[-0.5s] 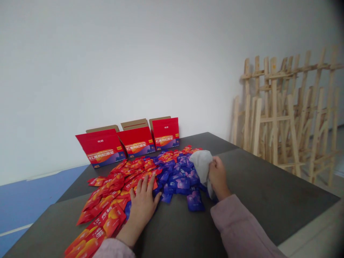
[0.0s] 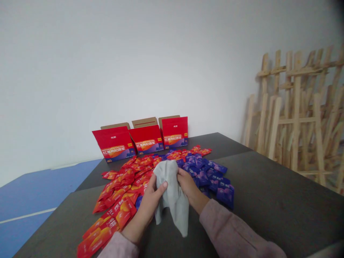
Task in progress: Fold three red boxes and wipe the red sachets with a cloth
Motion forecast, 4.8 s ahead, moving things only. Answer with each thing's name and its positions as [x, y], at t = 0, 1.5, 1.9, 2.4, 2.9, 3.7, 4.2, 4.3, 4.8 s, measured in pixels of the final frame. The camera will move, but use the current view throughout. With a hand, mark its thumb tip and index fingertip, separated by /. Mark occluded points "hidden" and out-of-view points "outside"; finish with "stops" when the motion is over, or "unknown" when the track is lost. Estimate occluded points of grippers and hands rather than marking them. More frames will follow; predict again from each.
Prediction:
grey cloth: [171, 192] [162, 205] [164, 210] [168, 202] [170, 198] [150, 212] [128, 217] [127, 216] [136, 218]
left hand: [166, 181]/[162, 169] [160, 196]/[161, 185] [159, 202]/[164, 196] [149, 184]/[149, 173] [145, 189]/[150, 187] [138, 185]/[146, 176] [132, 187]/[127, 195] [131, 186]/[125, 195] [135, 184]/[136, 180]
right hand: [169, 173]/[167, 173] [172, 175]/[171, 178] [169, 175]/[168, 179] [170, 172]/[168, 179] [173, 170]/[172, 178] [153, 200]/[149, 189] [155, 201]/[150, 203] [159, 195]/[153, 195] [153, 188]/[147, 184]

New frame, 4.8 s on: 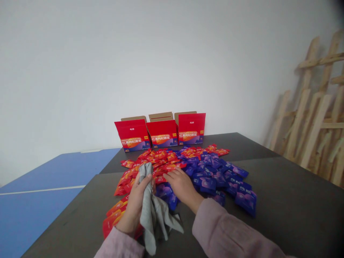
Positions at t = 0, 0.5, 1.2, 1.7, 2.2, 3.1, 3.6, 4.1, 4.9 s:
grey cloth: [153, 206] [169, 205] [173, 215] [173, 215] [177, 211] [183, 211] [185, 207] [187, 203] [185, 209]
red sachet: [168, 172] [184, 185] [179, 177] [179, 176] [184, 171] [188, 167] hidden hidden hidden
pile of red sachets: [145, 165] [145, 165] [148, 172] [148, 174] [163, 171] [171, 171] [171, 170] [171, 170] [171, 164]
small bunch of red sachets: [114, 216] [114, 216] [114, 216] [114, 216] [114, 216] [114, 216] [132, 207] [156, 196] [177, 184]
left hand: [153, 175]/[152, 171] [173, 189]/[174, 185] [145, 170]/[139, 165] [149, 172]/[142, 169] [164, 169]/[156, 165] [167, 175]/[160, 168] [142, 214]/[132, 193] [169, 209]/[163, 184] [176, 191]/[180, 179]
right hand: [168, 180]/[162, 176] [183, 184]/[181, 176] [185, 180]/[184, 179] [184, 180]/[183, 179] [189, 178]/[187, 176] [193, 176]/[190, 174] unknown

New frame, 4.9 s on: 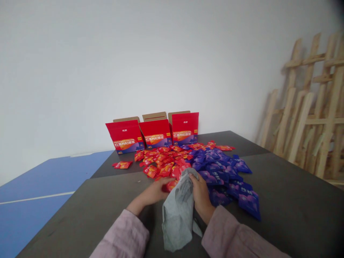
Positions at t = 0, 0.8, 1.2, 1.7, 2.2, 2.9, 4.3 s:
grey cloth: [180, 210] [180, 202] [182, 197] [181, 196] [180, 195] [181, 193] [175, 189]
pile of red sachets: [166, 165] [166, 166] [166, 166] [167, 168] [172, 168] [171, 168] [170, 164]
red sachet: [123, 165] [122, 162] [125, 161] [140, 155] hidden hidden hidden
left hand: [171, 192]/[175, 180] [134, 160]/[124, 159] [140, 154]/[133, 153] [154, 156]/[154, 152] [168, 155]/[168, 153] [158, 152]/[154, 150] [159, 156]/[156, 155]
right hand: [189, 174]/[187, 170] [189, 176]/[188, 172] [189, 176]/[187, 174] [189, 176]/[187, 174] [189, 173]/[187, 171] [189, 174]/[188, 171] [185, 163]/[183, 162]

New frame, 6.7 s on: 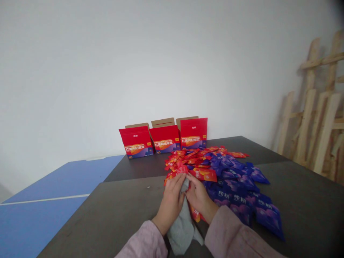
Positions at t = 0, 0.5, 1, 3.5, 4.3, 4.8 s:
grey cloth: [182, 221] [183, 212] [180, 217] [180, 225] [172, 222] [172, 222]
red sachet: [183, 171] [186, 184] [183, 188] [187, 178] [183, 182] [181, 180]
left hand: [183, 193]/[188, 176] [175, 186]/[178, 172] [175, 187]/[180, 173] [180, 196]/[189, 182] [184, 193]/[182, 192] [181, 189]/[180, 194]
right hand: [187, 176]/[185, 176] [188, 172]/[178, 174] [183, 177]/[174, 180] [186, 178]/[188, 178] [188, 173]/[189, 171] [181, 178]/[180, 178]

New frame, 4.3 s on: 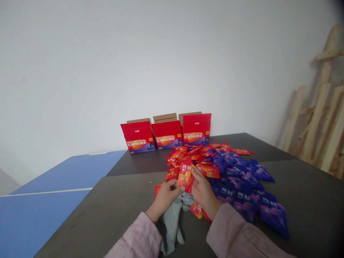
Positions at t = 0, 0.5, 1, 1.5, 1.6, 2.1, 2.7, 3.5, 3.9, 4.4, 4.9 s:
grey cloth: [174, 219] [174, 219] [174, 219] [164, 213] [162, 211] [162, 212] [161, 212] [161, 211] [145, 206] stops
red sachet: [185, 178] [183, 175] [181, 172] [146, 167] [141, 167] [135, 168] stops
left hand: [186, 188]/[184, 188] [183, 185]/[182, 190] [179, 180]/[180, 179] unknown
right hand: [191, 169]/[191, 167] [184, 173]/[182, 174] [185, 172]/[181, 172] [175, 195]/[170, 182] [176, 194]/[169, 184] [177, 193]/[168, 189] [177, 193]/[169, 190] [178, 192]/[168, 190] [161, 185]/[157, 181] [139, 184]/[137, 171] [139, 181]/[138, 171]

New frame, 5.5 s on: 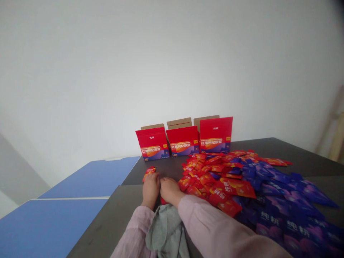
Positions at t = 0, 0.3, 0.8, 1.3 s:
grey cloth: [166, 229] [166, 229] [166, 229] outside
left hand: [158, 178]/[161, 174] [176, 183]/[179, 179] [180, 190]/[182, 189] [204, 210]/[209, 198]
right hand: [163, 187]/[160, 183] [181, 189]/[178, 188] [192, 192]/[187, 192] [198, 181]/[196, 189]

